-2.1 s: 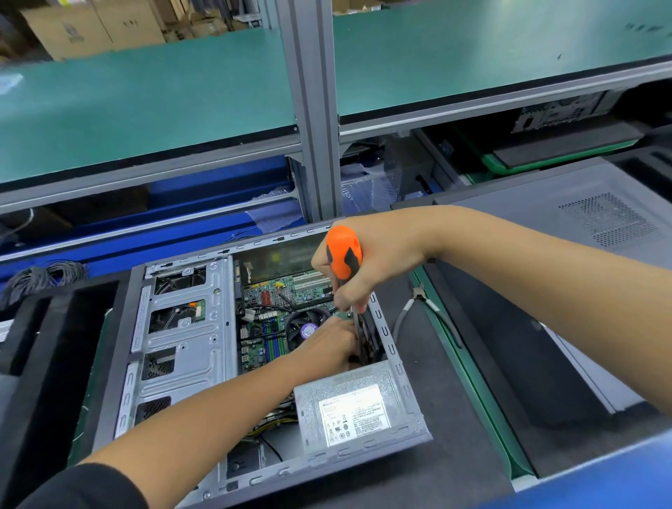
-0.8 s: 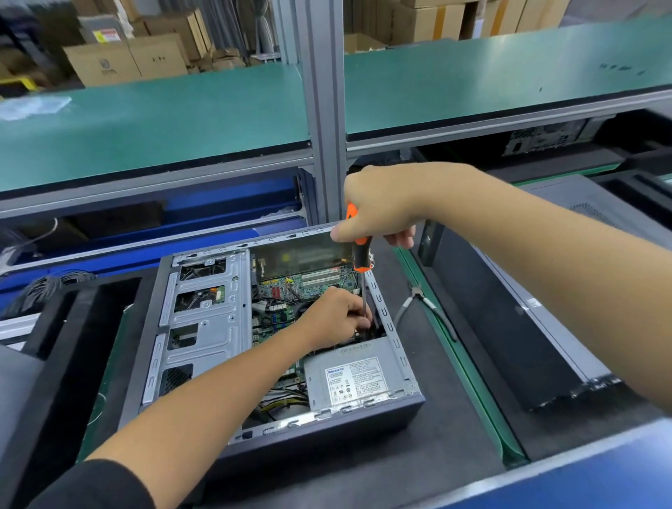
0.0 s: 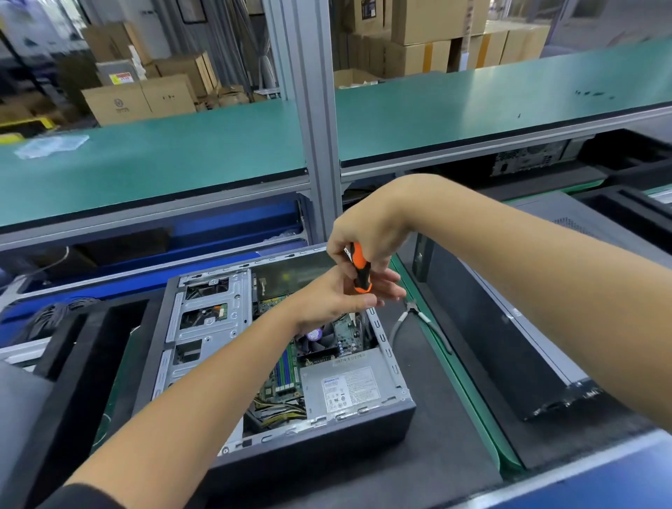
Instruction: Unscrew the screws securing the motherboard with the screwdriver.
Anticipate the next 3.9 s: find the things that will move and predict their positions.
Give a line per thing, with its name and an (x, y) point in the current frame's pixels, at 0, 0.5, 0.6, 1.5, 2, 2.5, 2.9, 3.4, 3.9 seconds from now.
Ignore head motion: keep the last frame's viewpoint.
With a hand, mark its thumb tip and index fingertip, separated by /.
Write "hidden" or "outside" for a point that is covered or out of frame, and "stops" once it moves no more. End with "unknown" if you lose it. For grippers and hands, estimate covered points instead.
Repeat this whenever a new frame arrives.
orange and black screwdriver: (362, 281) (362, 262) (360, 268) (348, 275) (349, 268) (355, 273) (344, 269) (356, 275) (344, 271)
left hand: (377, 299)/(394, 275) (371, 278)/(371, 273) (376, 281)/(365, 279) (353, 277)/(354, 265) (366, 281)/(342, 278) (361, 286)/(359, 265) (368, 285)/(365, 248) (358, 278)/(369, 267) (364, 288)/(353, 252)
right hand: (375, 257)/(356, 266) (316, 232)/(353, 239) (324, 237)/(366, 247) (307, 259)/(328, 244) (327, 258)/(335, 245) (356, 263)/(328, 249) (316, 254)/(354, 248) (362, 237)/(350, 253) (305, 252)/(357, 245)

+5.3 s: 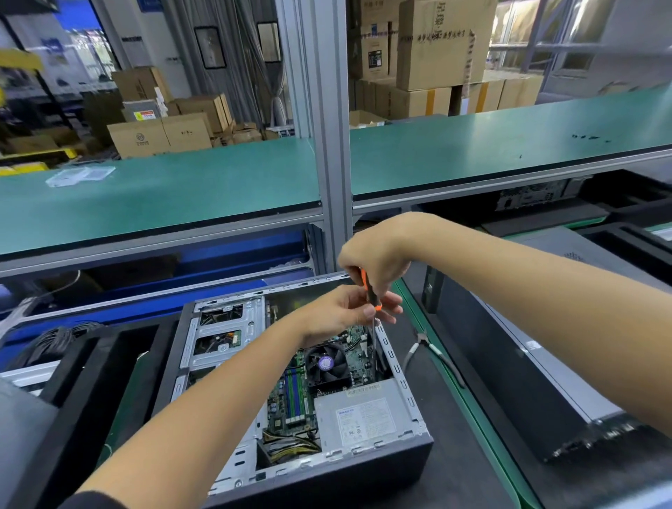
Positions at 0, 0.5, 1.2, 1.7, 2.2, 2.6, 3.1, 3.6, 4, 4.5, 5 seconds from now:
orange and black screwdriver: (374, 299) (356, 295) (359, 301) (361, 281) (359, 269) (365, 258) (355, 261) (350, 242) (302, 208) (71, 274) (15, 422)
left hand: (379, 308)/(395, 301) (384, 304)/(379, 283) (372, 345)/(374, 346) (355, 372)/(358, 360) (356, 380)/(356, 371) (363, 381)/(360, 375) (351, 370)/(350, 367) (344, 348)/(342, 359) (278, 317)/(281, 329) (133, 382)/(132, 397) (146, 489)/(141, 497)
right hand: (375, 290)/(367, 280) (339, 280)/(364, 275) (344, 281)/(348, 263) (344, 255)/(361, 238) (340, 237)/(363, 226) (343, 218)/(369, 208) (335, 219)/(355, 212) (334, 194)/(352, 189) (289, 146)/(309, 140) outside/(43, 186) outside

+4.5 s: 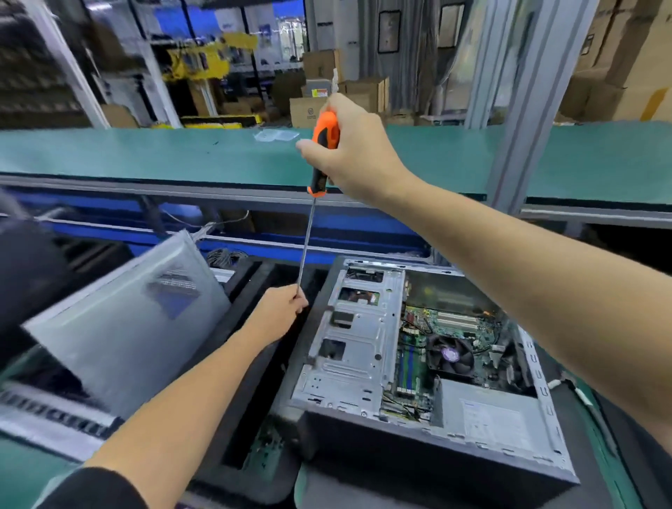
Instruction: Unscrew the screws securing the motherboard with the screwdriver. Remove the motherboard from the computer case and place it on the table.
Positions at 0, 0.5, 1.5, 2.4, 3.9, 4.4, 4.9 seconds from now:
orange and black screwdriver: (315, 199) (248, 294) (266, 350) (353, 172) (566, 364) (560, 435) outside
left hand: (299, 300)/(297, 311) (281, 384)/(277, 388) (275, 405)/(273, 412) (351, 266)/(326, 287) (587, 334)/(565, 335) (551, 346)/(551, 354) (563, 342)/(551, 347)
right hand: (297, 134)/(321, 129) (222, 259)/(240, 250) (241, 330)/(251, 321) (366, 141)/(381, 139) (550, 303)/(567, 312) unknown

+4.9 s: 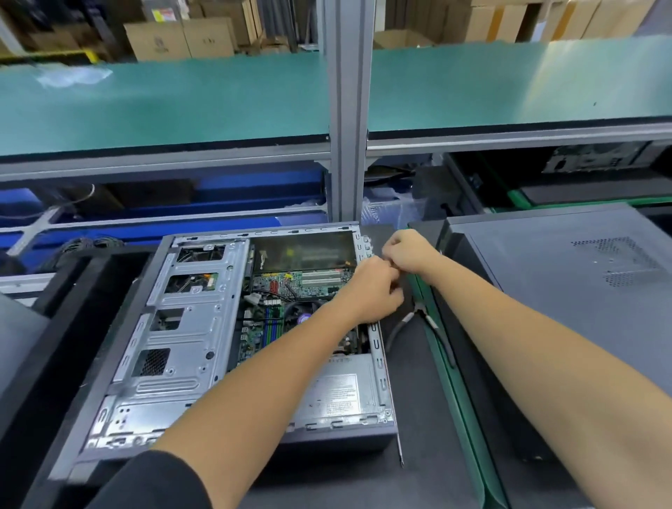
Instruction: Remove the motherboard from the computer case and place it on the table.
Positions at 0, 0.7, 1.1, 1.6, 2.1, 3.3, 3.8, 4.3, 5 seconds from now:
green motherboard with cooler fan: (292, 312) (298, 325) (301, 324) (302, 322) (304, 322) (299, 323) (295, 322) (300, 325) (289, 323)
left hand: (396, 286)/(387, 293) (313, 346)/(317, 296) (311, 352)/(319, 300) (309, 345)/(308, 308) (308, 345)/(306, 311) (298, 344)/(297, 307) (284, 345)/(283, 303) (289, 350)/(299, 298) (278, 339)/(279, 300)
right hand: (388, 250)/(384, 255) (320, 258)/(332, 242) (314, 258)/(333, 249) (310, 250)/(331, 253) stops

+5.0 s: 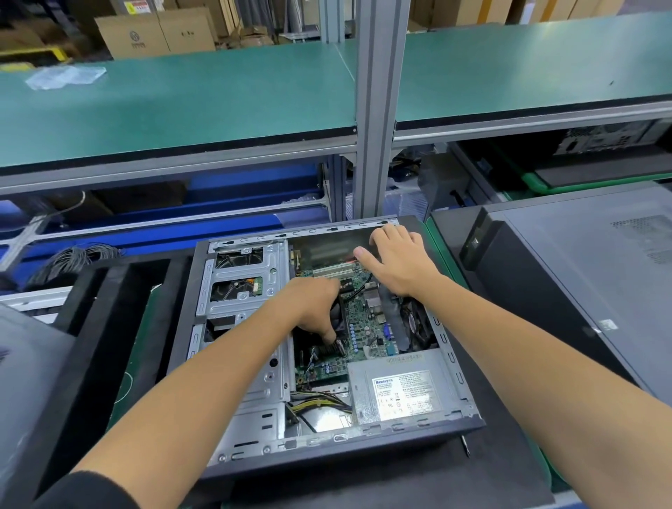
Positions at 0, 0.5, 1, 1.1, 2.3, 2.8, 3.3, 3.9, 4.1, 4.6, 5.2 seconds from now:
left hand: (333, 339)/(330, 299) (337, 340)/(330, 300) (338, 341)/(329, 303) (338, 342)/(329, 303) (332, 347)/(327, 307) (331, 347)/(327, 309) (336, 351)/(331, 315) stops
right hand: (359, 247)/(375, 246) (371, 291)/(369, 287) (383, 335)/(382, 328) (381, 334)/(381, 329) (375, 344)/(370, 331) (377, 341)/(370, 330) (373, 352)/(371, 339) (377, 351)/(369, 338) (378, 349)/(378, 343) (370, 354)/(366, 341) (383, 339)/(389, 333)

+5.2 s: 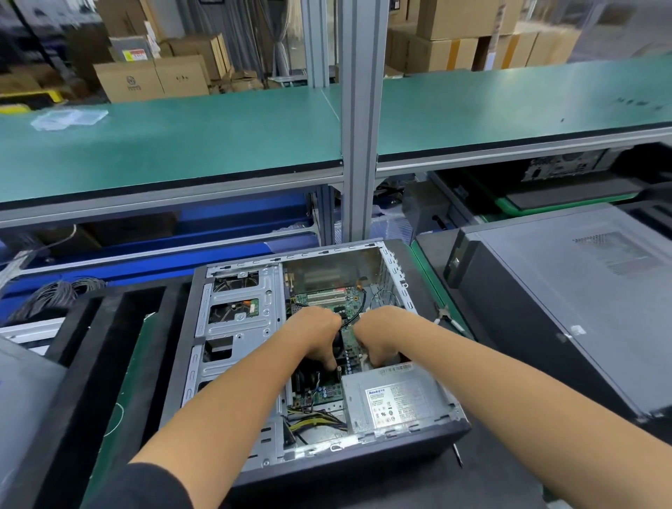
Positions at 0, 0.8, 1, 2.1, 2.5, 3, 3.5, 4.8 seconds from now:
green motherboard with cooler fan: (338, 343) (337, 337) (335, 333) (336, 335) (335, 335) (334, 334) (333, 331) (329, 329)
left hand: (333, 367)/(327, 333) (328, 358)/(323, 318) (322, 351)/(318, 313) (329, 353)/(325, 310) (330, 348)/(328, 302) (319, 347)/(319, 303) (322, 346)/(320, 299) (323, 345)/(320, 297)
right hand: (373, 352)/(379, 346) (351, 334)/(371, 330) (359, 325)/(374, 325) (352, 353)/(364, 347) (362, 351)/(381, 349) (360, 321)/(362, 296) (338, 346)/(344, 296) (358, 350)/(371, 338)

